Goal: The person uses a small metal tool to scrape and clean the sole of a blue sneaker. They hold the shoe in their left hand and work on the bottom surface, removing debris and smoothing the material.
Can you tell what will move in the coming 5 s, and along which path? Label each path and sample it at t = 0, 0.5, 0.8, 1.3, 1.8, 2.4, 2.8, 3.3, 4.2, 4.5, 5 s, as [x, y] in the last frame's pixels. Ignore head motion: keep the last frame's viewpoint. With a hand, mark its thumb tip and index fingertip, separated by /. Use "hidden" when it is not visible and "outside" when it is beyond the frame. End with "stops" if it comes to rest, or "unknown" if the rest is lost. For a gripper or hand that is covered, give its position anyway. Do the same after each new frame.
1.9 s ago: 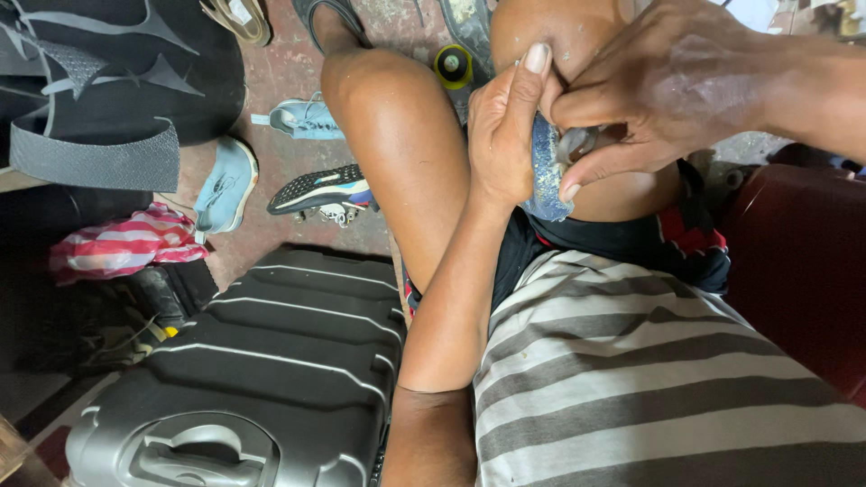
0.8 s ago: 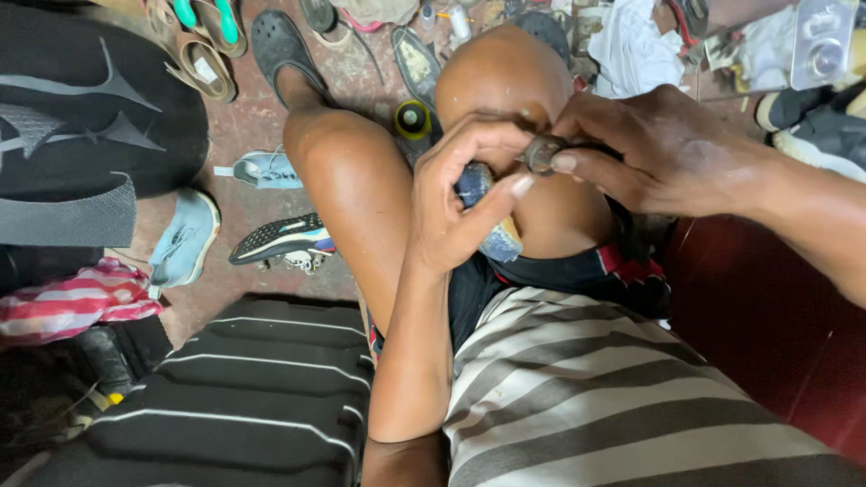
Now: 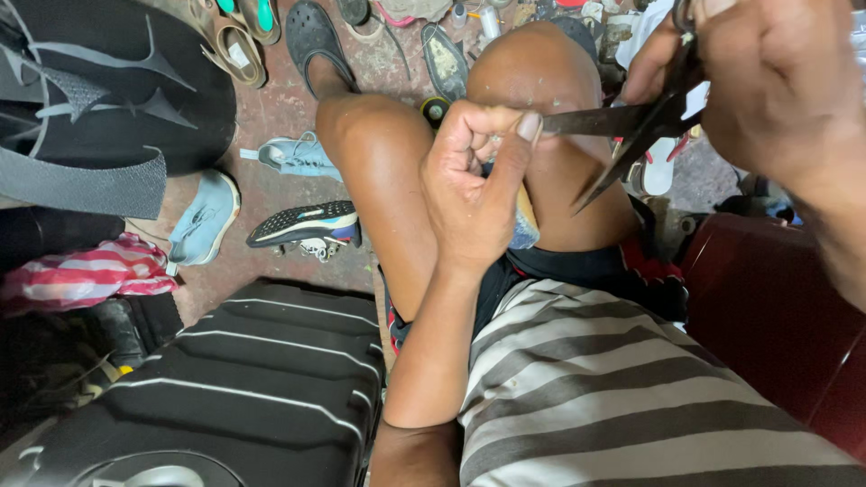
blue sneaker with yellow swoosh: [522, 221] [505, 205] [518, 206] [516, 206] [514, 204] [522, 205] [515, 203] [516, 202] [518, 198] [521, 199] [533, 196]
dark metal scissors: [652, 119] [587, 127] [537, 152] [525, 174] [534, 185] [537, 182] [554, 159] [547, 178] [553, 193] [555, 193] [554, 184]
left hand: [529, 127]/[520, 137] [451, 119]/[498, 107] [471, 109]/[525, 138] [476, 105]/[523, 135] [479, 103]/[525, 136] [495, 100]/[532, 131] [490, 101]/[527, 136] [488, 86]/[526, 138] [487, 96]/[524, 139] [494, 97]/[529, 137] [511, 90]/[539, 127]
right hand: [679, 13]/[638, 57] [599, 153]/[593, 123] [553, 184]/[570, 152] [547, 228]/[545, 161] [556, 219]/[574, 161] [547, 207]/[556, 162] [581, 180]/[574, 150] [559, 228]/[562, 166] [553, 231]/[557, 174] [553, 233]/[562, 175] [565, 242]/[590, 172]

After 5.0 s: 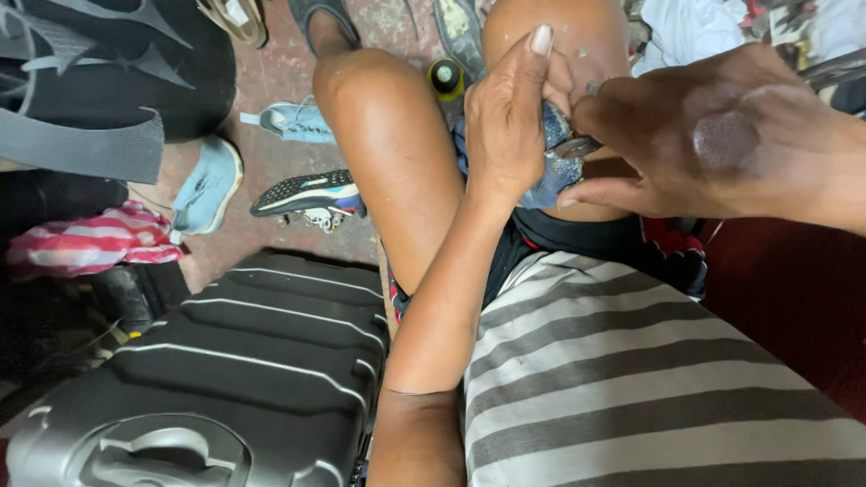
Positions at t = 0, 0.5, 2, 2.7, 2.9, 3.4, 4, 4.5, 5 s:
blue sneaker with yellow swoosh: [555, 160] [559, 161] [643, 125] [656, 118] [652, 121] [639, 126] [633, 131] [629, 132] [622, 131]
dark metal scissors: [579, 146] [595, 141] [761, 88] [776, 25] [767, 17] [714, 94] [690, 109] [691, 113] [689, 118]
left hand: [537, 36]/[564, 82] [542, 37]/[565, 72] outside/[655, 11] [739, 66]/[718, 47] [730, 35]/[703, 43] [704, 5]/[658, 37] outside/[656, 30] outside/[656, 13] outside
right hand: [588, 209]/[620, 133] [604, 193]/[638, 130] [766, 56]/[789, 29] [753, 17]/outside [747, 47]/outside [697, 124]/[702, 83] [649, 157]/[687, 103] [684, 132]/[698, 104] [691, 136]/[706, 118]

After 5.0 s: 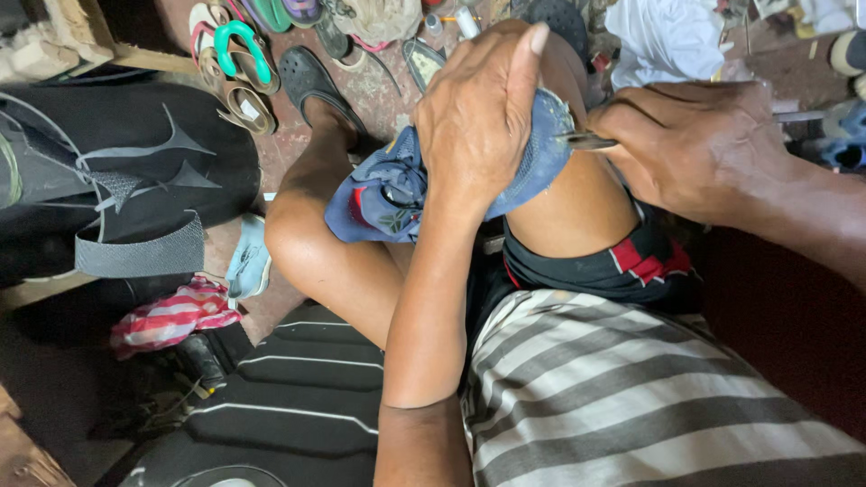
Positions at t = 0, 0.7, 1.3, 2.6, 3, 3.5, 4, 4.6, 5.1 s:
blue sneaker with yellow swoosh: [522, 169] [527, 167] [507, 163] [434, 208] [430, 194] [416, 200] [424, 203] [415, 209] [408, 210]
dark metal scissors: [590, 141] [586, 146] [618, 153] [463, 197] [429, 157] [423, 181] [410, 161] [419, 189] [402, 170]
left hand: [533, 40]/[527, 42] [532, 46]/[525, 52] [516, 0]/[524, 64] [333, 38]/[400, 90] [308, 44]/[371, 84] [307, 70]/[362, 105] [327, 86]/[375, 109] [312, 93]/[360, 126] [311, 103]/[361, 133]
right hand: [597, 155]/[604, 138] [618, 149]/[627, 142] [642, 149]/[638, 136] [493, 179]/[477, 172] [455, 160]/[446, 156] [457, 166]/[448, 162] [440, 159]/[444, 150] [451, 178]/[448, 175] [427, 162]/[428, 156]

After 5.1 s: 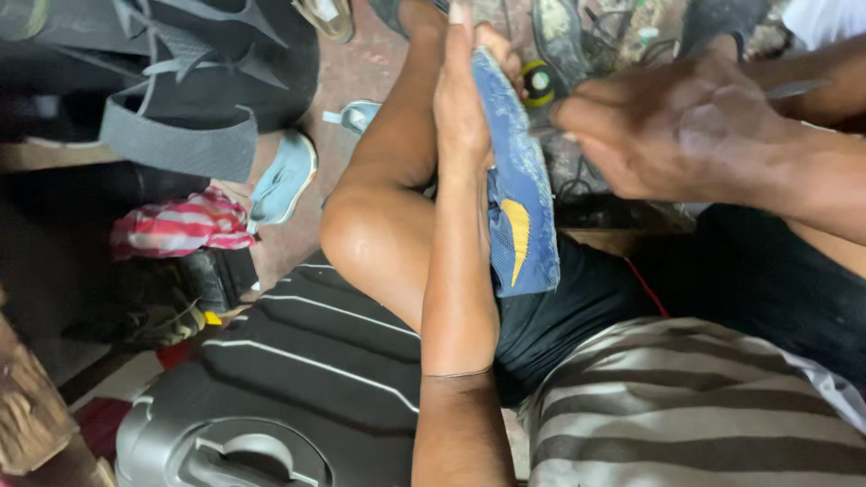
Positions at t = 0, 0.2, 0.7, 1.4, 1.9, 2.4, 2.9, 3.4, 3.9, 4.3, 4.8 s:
dark metal scissors: [552, 131] [554, 112] [550, 149] [535, 134] [545, 123] [547, 130] [548, 154] [537, 114] [547, 113] [544, 136] [550, 110]
left hand: [457, 13]/[497, 71] [459, 10]/[495, 72] [441, 10]/[483, 65] [433, 12]/[478, 69] [437, 0]/[477, 60] [441, 6]/[484, 69] [440, 6]/[487, 60] [436, 8]/[476, 70] [445, 8]/[491, 64] [438, 1]/[481, 60] [448, 18]/[496, 78]
right hand: [590, 132]/[595, 124] [581, 133]/[585, 121] [582, 144]/[585, 140] [583, 145]/[598, 138] [589, 148]/[596, 153] [580, 137]/[577, 131] [584, 152]/[588, 145] [583, 129]/[578, 120] [584, 133]/[593, 134] [603, 132]/[618, 128] [585, 115]/[583, 115]

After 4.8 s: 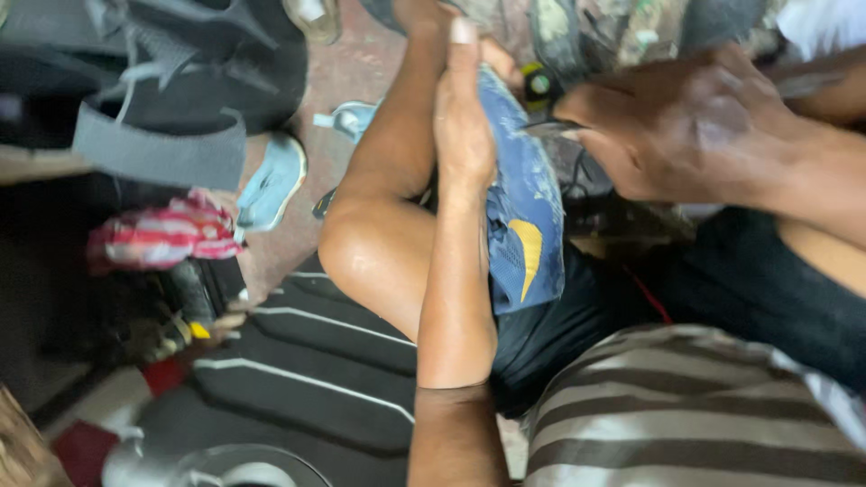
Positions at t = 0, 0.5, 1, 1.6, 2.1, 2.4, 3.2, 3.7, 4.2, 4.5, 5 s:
blue sneaker with yellow swoosh: [522, 196] [519, 193] [514, 187] [501, 194] [521, 190] [526, 190] [515, 194] stops
dark metal scissors: [555, 129] [559, 151] [549, 175] [583, 103] [556, 45] [554, 36] [583, 73] [539, 131] [554, 153] [553, 135] [554, 137]
left hand: [449, 31]/[497, 92] [456, 12]/[499, 76] [439, 14]/[486, 75] [428, 23]/[480, 82] [513, 42]/[539, 26] [513, 33]/[537, 34] [450, 26]/[475, 50] [450, 17]/[469, 46] [456, 27]/[474, 48] stops
right hand: [591, 134]/[588, 134] [595, 152]/[587, 150] [587, 169]/[567, 146] [588, 132]/[589, 85] [562, 67]/[581, 69] [557, 57]/[573, 37] [572, 103]/[578, 86] [569, 151]/[576, 143] [565, 154]/[549, 127] [570, 153]/[575, 139] [568, 156]/[576, 143]

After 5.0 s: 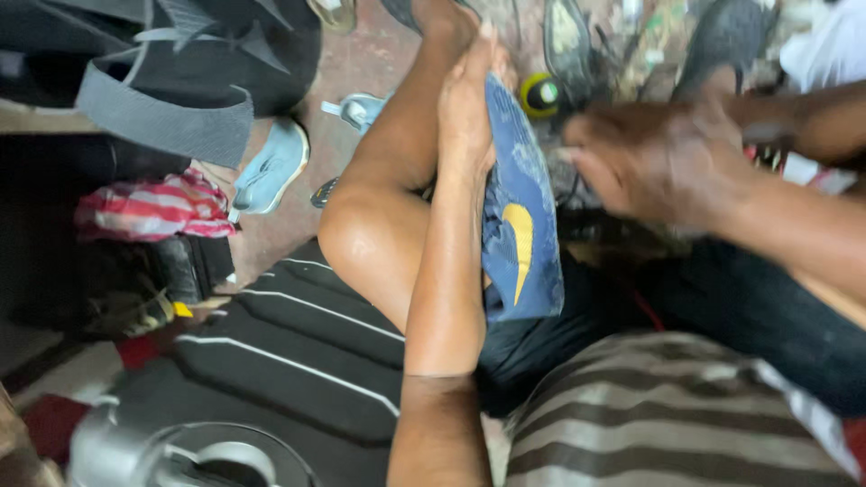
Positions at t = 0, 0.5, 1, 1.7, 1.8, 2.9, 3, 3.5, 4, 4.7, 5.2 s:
blue sneaker with yellow swoosh: [521, 200] [520, 201] [518, 197] [519, 200] [519, 200] [520, 198] [521, 204] [530, 215] [534, 208] [526, 210] [524, 201]
dark metal scissors: [566, 149] [562, 167] [547, 134] [540, 141] [541, 159] [541, 140] [549, 179] [594, 60] [591, 60] [550, 173] [573, 136]
left hand: [475, 39]/[490, 59] [472, 25]/[483, 63] [470, 30]/[479, 75] [473, 36]/[486, 61] [471, 36]/[485, 58] [477, 28]/[488, 67] [479, 28]/[492, 61] [524, 70]/[538, 62] [540, 65]/[548, 66] [491, 34]/[500, 75] [471, 31]/[484, 65]
right hand: [578, 168]/[587, 156] [580, 166]/[581, 149] [577, 162]/[572, 122] [572, 167]/[578, 144] [576, 170]/[571, 146] [552, 159]/[572, 132] [551, 175]/[555, 144] [584, 89]/[601, 70] [584, 80]/[610, 76] [572, 180]/[590, 170] [555, 167]/[554, 133]

